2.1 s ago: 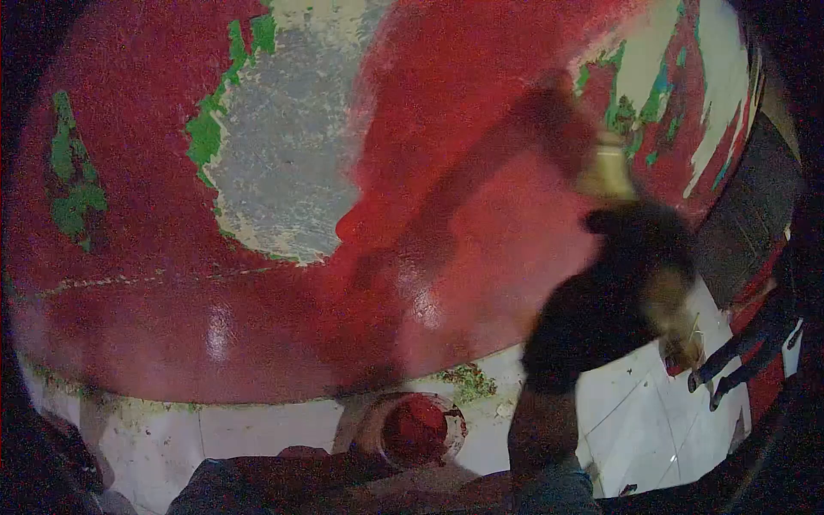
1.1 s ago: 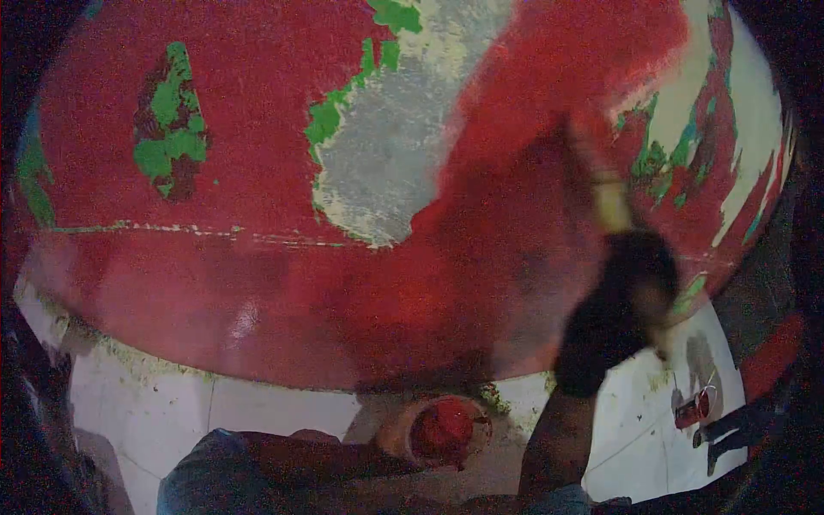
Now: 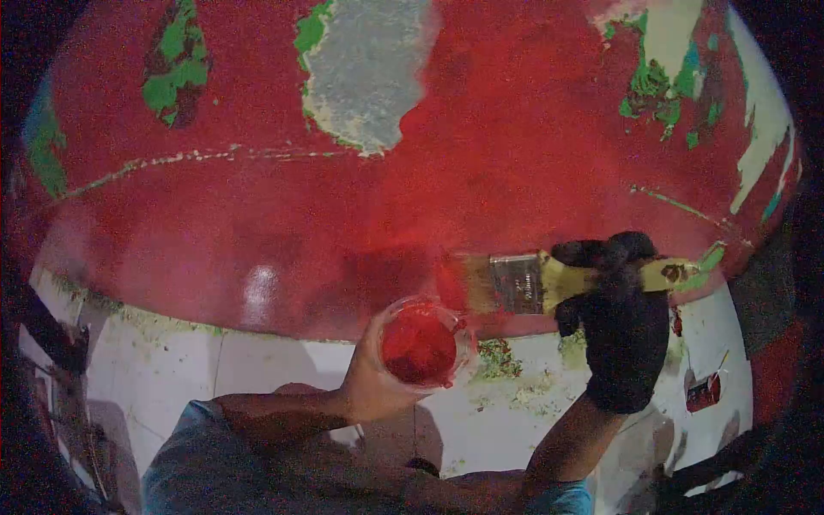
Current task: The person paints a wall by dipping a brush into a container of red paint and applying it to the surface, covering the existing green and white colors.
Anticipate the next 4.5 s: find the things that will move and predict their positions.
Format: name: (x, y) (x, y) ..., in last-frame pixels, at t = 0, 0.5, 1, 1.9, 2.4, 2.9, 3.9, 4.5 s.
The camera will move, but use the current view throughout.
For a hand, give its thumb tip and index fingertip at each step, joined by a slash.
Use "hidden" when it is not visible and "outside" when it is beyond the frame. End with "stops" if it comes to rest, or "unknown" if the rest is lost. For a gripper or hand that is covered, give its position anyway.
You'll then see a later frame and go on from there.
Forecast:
paintbrush with yellow handle: (560, 281) (474, 172) (447, 170) (609, 216) (572, 273) (588, 279) (460, 328) (475, 309)
clear plastic cup of red paint: (425, 344) (415, 342) (392, 336) (399, 340) (422, 341) (438, 345) (435, 346) (426, 342)
left hand: (446, 389)/(407, 306) (436, 380)/(397, 306) (416, 380)/(377, 301) (422, 386)/(382, 309) (443, 384)/(406, 305) (453, 385)/(422, 316) (458, 385)/(426, 308) (453, 381)/(417, 302)
right hand: (617, 249)/(598, 254) (499, 203)/(498, 189) (466, 222)/(467, 199) (659, 220)/(652, 202) (620, 260)/(613, 240) (618, 293)/(634, 238) (485, 276)/(477, 276) (519, 244)/(507, 246)

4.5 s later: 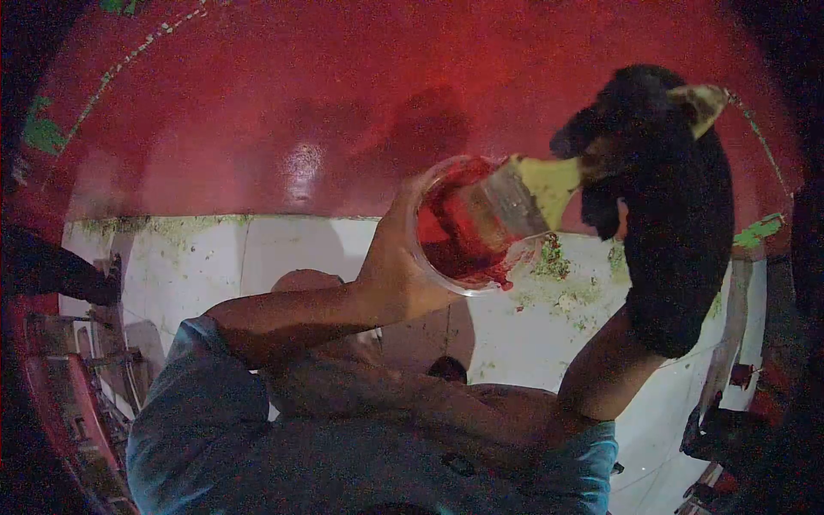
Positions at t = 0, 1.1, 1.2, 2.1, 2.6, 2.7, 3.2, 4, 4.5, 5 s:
paintbrush with yellow handle: (551, 183) (565, 137) (575, 132) hidden hidden hidden hidden hidden hidden hidden
clear plastic cup of red paint: (469, 225) (464, 190) (468, 185) outside (621, 16) (619, 22) (641, 88) (596, 85) (603, 41) (609, 58)
left hand: (499, 287)/(459, 165) (517, 253)/(463, 137) (505, 245)/(461, 134) (704, 101)/outside (670, 135)/outside (696, 171)/outside (693, 272)/(590, 7) (648, 292)/outside (677, 316)/outside (668, 330)/outside
right hand: (633, 86)/(604, 93) (647, 115)/(614, 105) (656, 116)/(620, 104) unknown

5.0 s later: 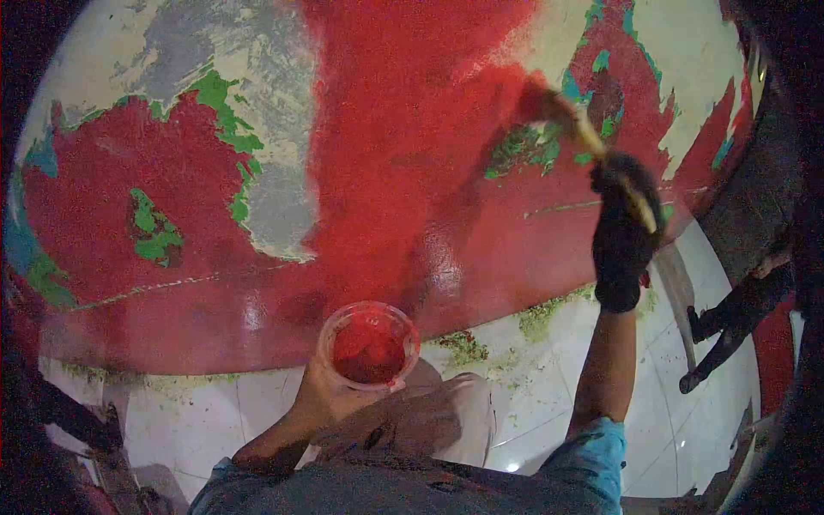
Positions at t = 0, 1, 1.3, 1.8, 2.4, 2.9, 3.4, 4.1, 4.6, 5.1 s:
paintbrush with yellow handle: (586, 134) (457, 212) (384, 295) (362, 295) (427, 242) (494, 196) (631, 74) (614, 52) (616, 4) outside
clear plastic cup of red paint: (368, 346) (370, 319) (374, 306) (371, 316) (359, 303) (388, 237) (424, 212) (382, 307) (374, 322) (352, 309)
left hand: (400, 389)/(355, 313) (397, 362)/(350, 283) (407, 343)/(356, 266) (400, 356)/(347, 278) (392, 347)/(335, 262) (425, 299)/(371, 194) (458, 268)/(403, 162) (407, 374)/(355, 258) (409, 395)/(355, 272) (388, 389)/(334, 250)
right hand: (589, 192)/(589, 175) (530, 237)/(516, 214) (418, 228)/(414, 224) (371, 242)/(374, 233) (474, 193)/(455, 203) (529, 200)/(521, 187) (648, 120)/(656, 97) (625, 111)/(624, 83) (641, 51)/(635, 26) (662, 27)/(649, 6)

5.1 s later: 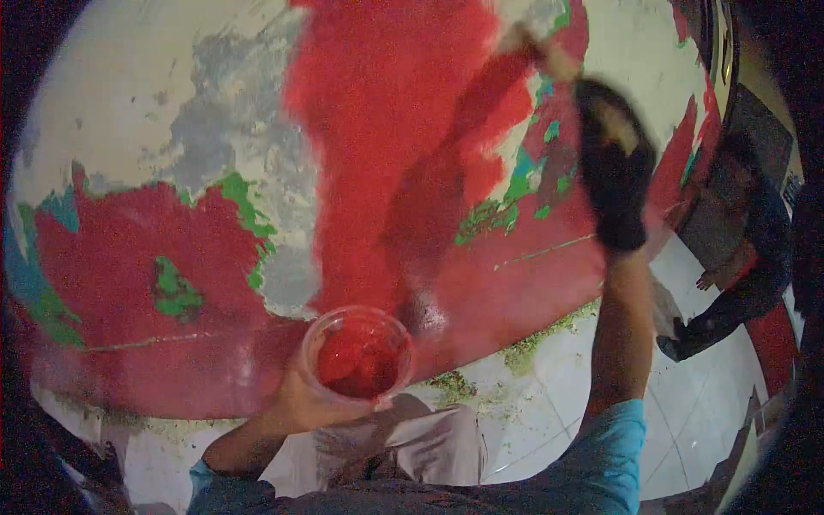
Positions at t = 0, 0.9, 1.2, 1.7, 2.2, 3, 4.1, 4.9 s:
paintbrush with yellow handle: (566, 68) outside (551, 56) (603, 7) outside hidden hidden hidden
clear plastic cup of red paint: (358, 355) hidden hidden outside outside outside outside outside
right hand: (589, 112)/(581, 93) outside (594, 91)/(571, 74) (631, 19)/(629, 24) outside unknown

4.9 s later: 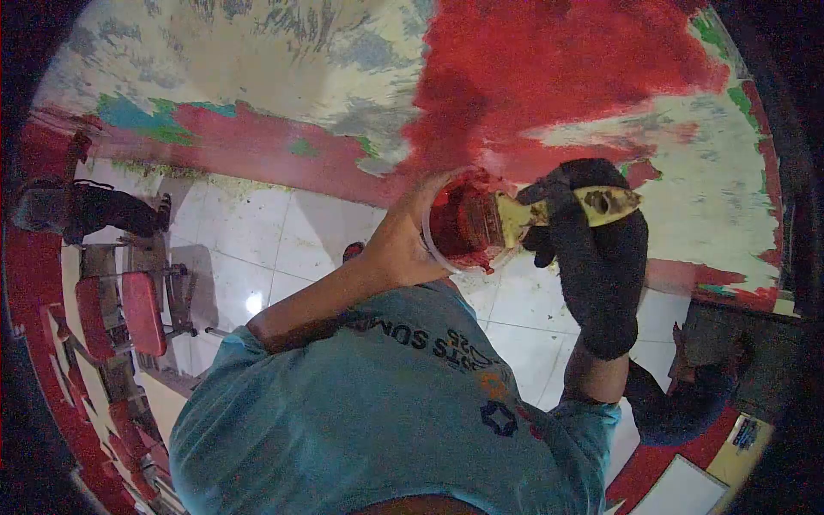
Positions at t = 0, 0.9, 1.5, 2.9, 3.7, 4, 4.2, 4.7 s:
paintbrush with yellow handle: (515, 218) (570, 228) (589, 256) (582, 230) (608, 238) (626, 238) (646, 239) (679, 221)
clear plastic cup of red paint: (467, 220) (479, 216) (505, 228) (498, 219) (538, 213) (559, 214) (595, 223) (628, 193)
left hand: (477, 260)/(464, 172) (497, 271)/(489, 172) (517, 273)/(514, 182) (514, 269)/(506, 176) (549, 257)/(545, 172) (568, 257)/(563, 172) (603, 267)/(600, 178) (619, 253)/(624, 148)
right hand: (556, 189)/(551, 183) (617, 231)/(608, 208) (639, 268)/(634, 233) (622, 233)/(618, 214) (643, 250)/(630, 233) (632, 252)/(633, 238) (668, 250)/(659, 232) (693, 237)/(684, 223)

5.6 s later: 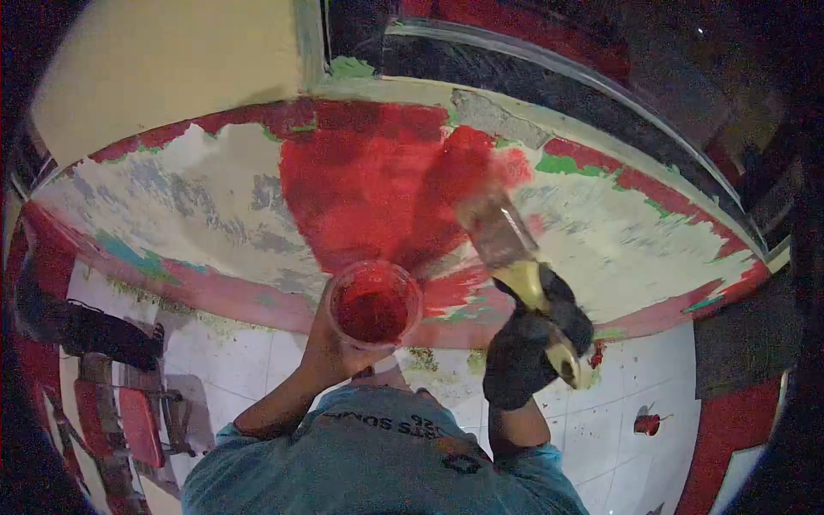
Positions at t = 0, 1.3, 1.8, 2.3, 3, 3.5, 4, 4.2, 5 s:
paintbrush with yellow handle: (520, 277) (608, 258) (653, 253) (615, 259) (471, 291) (443, 301) (446, 304) (567, 276) (624, 285)
clear plastic cup of red paint: (373, 306) (367, 327) (365, 324) (365, 323) (371, 321) (356, 324) (340, 325) stops
left hand: (398, 350)/(359, 274) (395, 363)/(354, 301) (395, 363)/(353, 300) (396, 359)/(354, 296) (397, 360)/(362, 300) (384, 359)/(344, 301) (374, 363)/(334, 299) (374, 364)/(334, 298) (378, 366)/(344, 305)
right hand: (527, 302)/(537, 287) (623, 280)/(636, 271) (671, 279)/(669, 259) (625, 278)/(634, 258) (472, 335)/(490, 298) (440, 347)/(452, 315) (450, 336)/(467, 305) (565, 304)/(571, 279) (584, 312)/(626, 291)

